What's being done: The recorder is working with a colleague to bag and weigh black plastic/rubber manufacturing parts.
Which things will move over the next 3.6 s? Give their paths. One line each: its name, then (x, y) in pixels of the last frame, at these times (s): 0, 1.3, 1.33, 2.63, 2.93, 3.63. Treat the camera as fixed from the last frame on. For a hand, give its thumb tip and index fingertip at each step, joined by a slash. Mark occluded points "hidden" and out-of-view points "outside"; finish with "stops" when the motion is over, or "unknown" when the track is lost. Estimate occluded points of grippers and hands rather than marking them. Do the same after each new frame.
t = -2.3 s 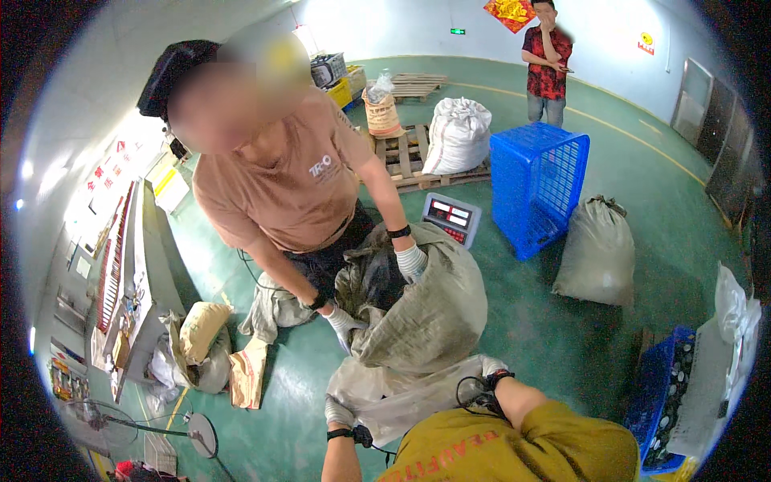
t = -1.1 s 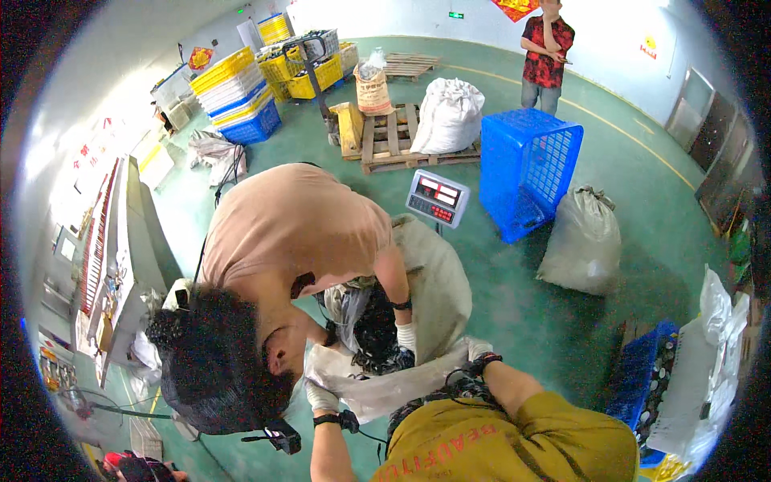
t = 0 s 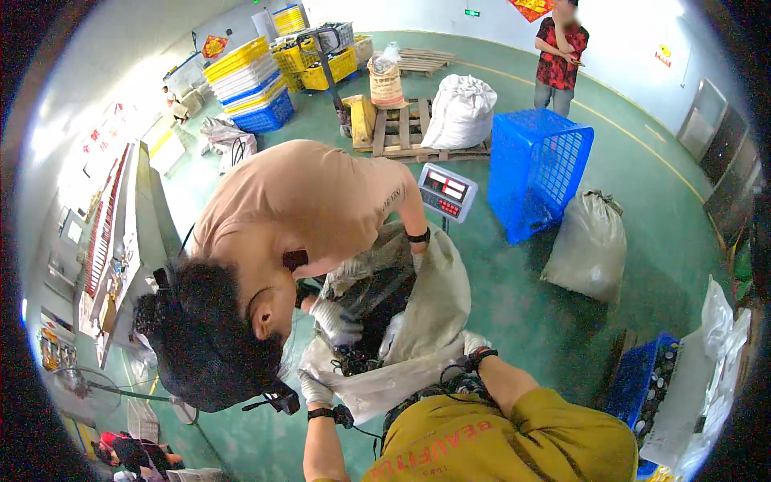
translucent white plastic bag: (376, 386) (391, 382) (391, 382) (391, 388) (387, 396) (371, 400)
left hand: (297, 368)/(314, 360) (303, 370)/(318, 362) (302, 371)/(317, 363) (303, 373)/(312, 369) (299, 382)/(304, 378) (276, 376)/(281, 370)
right hand: (464, 338)/(466, 336) (461, 346)/(467, 335) (461, 345)/(466, 335) (470, 332)/(463, 342) (457, 355)/(463, 344) (442, 367)/(438, 364)

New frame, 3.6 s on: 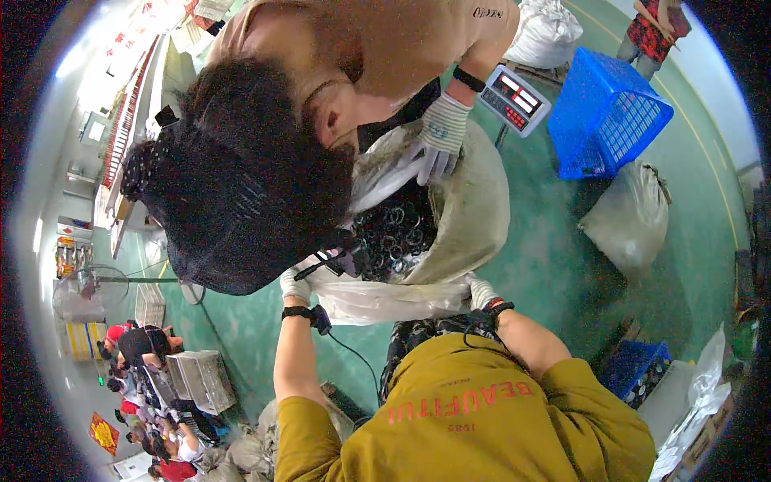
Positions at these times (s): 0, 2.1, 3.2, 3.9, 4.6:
translucent white plastic bag: (385, 300) (388, 296) (390, 295) (395, 295) (402, 296)
left hand: (289, 256)/(296, 250) (312, 249)/(325, 241) (308, 250)/(323, 244) (314, 244)/(328, 237) (308, 268)/(322, 260)
right hand: (467, 283)/(464, 278) (469, 277)/(465, 281) (471, 289)/(478, 279) (494, 270)/(490, 269) (491, 273)/(489, 272)

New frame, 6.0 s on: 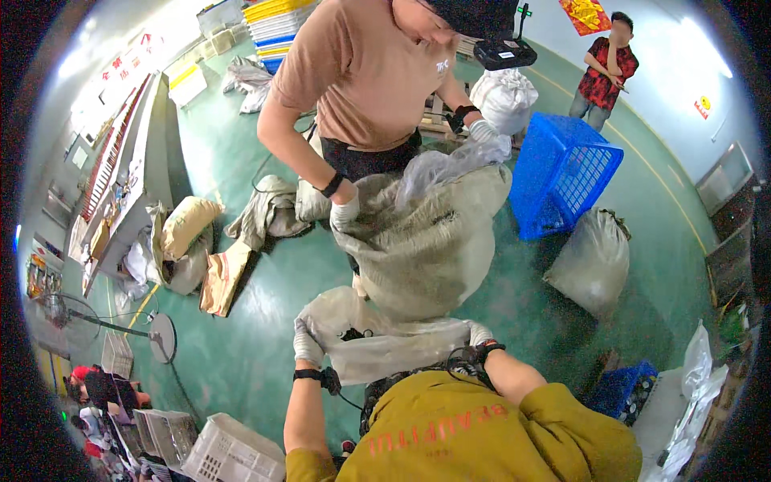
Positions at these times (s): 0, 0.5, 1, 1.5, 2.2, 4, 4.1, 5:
translucent white plastic bag: (379, 341) (381, 336) (381, 344) (374, 338) (367, 329) (359, 333) (355, 335) (362, 334)
left hand: (298, 316)/(313, 311) (301, 308)/(317, 304) (313, 323)/(320, 320) (292, 319)/(307, 316) (272, 306)/(288, 300) (275, 300)/(294, 297) (272, 302)/(291, 299) (278, 297)/(296, 294)
right hand: (460, 332)/(463, 325) (466, 322)/(465, 324) (467, 349)/(470, 342) (465, 322)/(459, 321) (447, 324)/(434, 325) (446, 337)/(443, 332) (444, 336)/(439, 331) (452, 338)/(448, 339)

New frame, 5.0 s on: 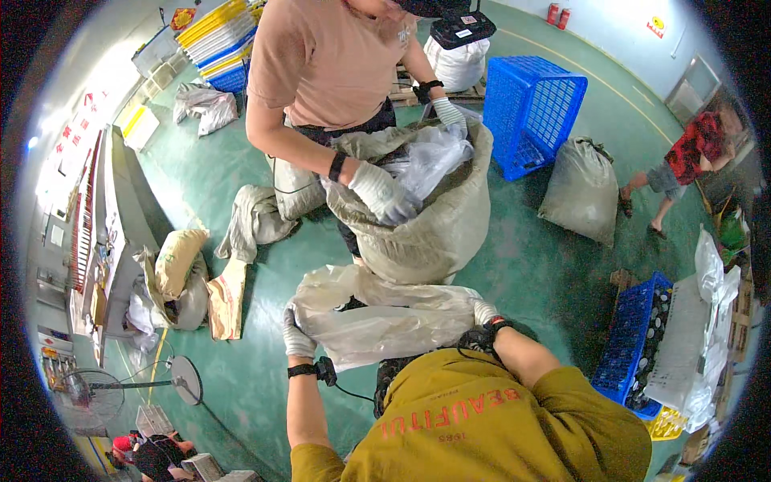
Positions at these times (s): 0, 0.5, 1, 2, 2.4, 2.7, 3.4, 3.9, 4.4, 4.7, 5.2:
translucent white plastic bag: (379, 318) (379, 317) (380, 316) (380, 317) (382, 317) (382, 317) (381, 317) (378, 319) (384, 308) (382, 314) (391, 304)
grey-green woven sack: (422, 223) (422, 223) (422, 223) (422, 223) (422, 223) (422, 223) (422, 223) (422, 223) (422, 223) (422, 223) (415, 162)
left hand: (287, 309)/(304, 301) (288, 307)/(306, 299) (290, 305)/(307, 298) (287, 307)/(304, 300) (290, 307)/(307, 299) (290, 307)/(307, 300) (290, 306)/(307, 298) (289, 309)/(306, 302) (290, 317)/(307, 307) (366, 340)/(391, 348) (393, 328)/(387, 325)

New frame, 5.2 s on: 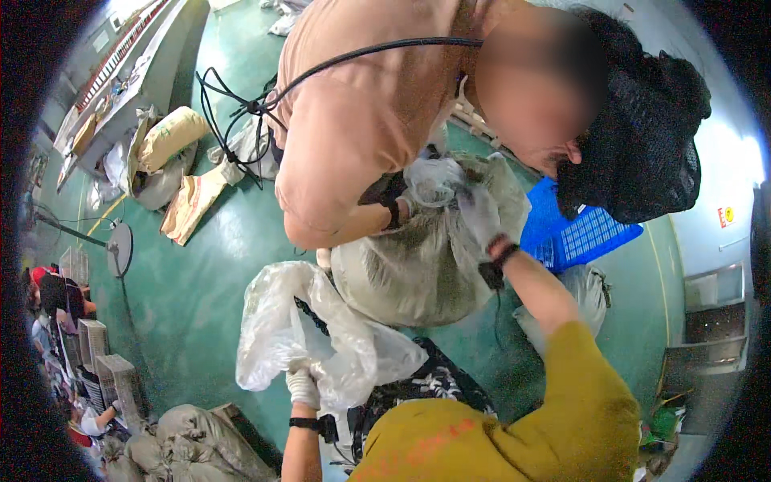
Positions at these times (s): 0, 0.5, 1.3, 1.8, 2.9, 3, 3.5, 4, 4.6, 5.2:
translucent white plastic bag: (316, 337) (305, 336) (297, 322) (285, 333) (297, 342) (297, 342) (300, 343) (302, 334) (299, 336) (307, 345)
grey-green woven sack: (416, 259) (418, 279) (381, 278) stops
clear liner bag of black parts: (431, 183) (431, 183) (450, 214) (445, 231) (497, 164) (485, 165) (479, 176) (459, 192) (394, 189) (423, 226)
left hand: (305, 362)/(301, 356) (297, 357)/(290, 347) (307, 352)/(298, 340) (299, 363)/(289, 348) (288, 362)/(287, 352) (285, 364)/(285, 353) (292, 367)/(285, 355) (297, 365)/(287, 351) (295, 369)/(287, 356) (295, 366)/(292, 358)
right hand: (453, 206)/(460, 192) (515, 327)/(518, 322) (451, 230)/(441, 233) (473, 221)/(458, 224) (598, 83)/(613, 77) (589, 80)/(604, 73) (551, 111)/(533, 91) (504, 175)/(507, 153) (381, 247)/(358, 234) (447, 263)/(434, 238)

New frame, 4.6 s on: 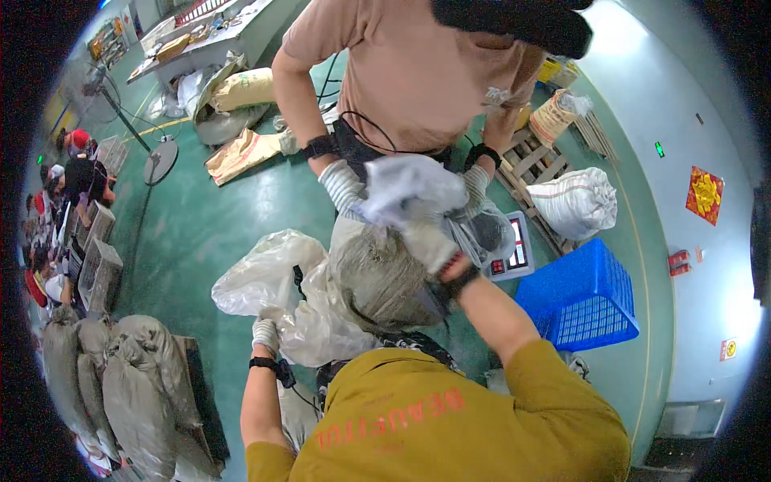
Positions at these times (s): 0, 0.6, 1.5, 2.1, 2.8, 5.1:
translucent white plastic bag: (289, 298) (292, 308) (291, 298) (265, 284) (265, 284) (269, 346)
grey-green woven sack: (379, 271) (379, 271) (379, 271) (379, 271) (379, 271) (356, 281)
clear liner bag of black parts: (416, 199) (423, 230) (450, 241) (453, 228) (438, 165) (266, 206)
left hand: (272, 325)/(270, 312) (272, 323)/(274, 315) (280, 324)/(281, 313) (372, 266)/(350, 225) (412, 121)/(397, 103) (255, 411)/(258, 420)
right hand: (387, 235)/(373, 216) (430, 255)/(427, 234) (417, 238)/(422, 234) (454, 263)/(461, 247) (484, 95)/(480, 81) (326, 326)/(329, 323)

